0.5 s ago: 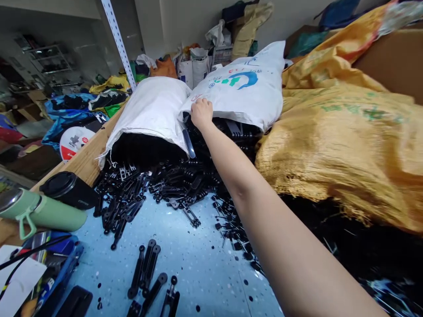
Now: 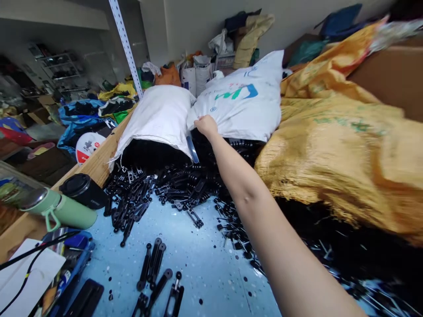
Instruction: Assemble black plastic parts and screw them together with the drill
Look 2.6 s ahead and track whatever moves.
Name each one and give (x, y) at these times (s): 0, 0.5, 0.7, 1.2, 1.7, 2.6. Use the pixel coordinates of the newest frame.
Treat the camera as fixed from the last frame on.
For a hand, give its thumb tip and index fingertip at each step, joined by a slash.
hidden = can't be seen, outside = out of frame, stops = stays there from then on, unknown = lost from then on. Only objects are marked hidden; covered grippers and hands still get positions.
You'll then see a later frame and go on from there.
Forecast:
white sack with blue-green logo: (239, 101) (245, 116) (246, 117) (237, 122) stops
flat black plastic plate: hidden (214, 227) (191, 261) stops
bunch of black plastic plates: hidden hidden hidden (244, 176) (242, 275) outside
right hand: (197, 122)/(198, 125) (220, 148)/(220, 154) (223, 157)/(226, 164) (231, 187)/(243, 170) (238, 267)/(241, 246) outside

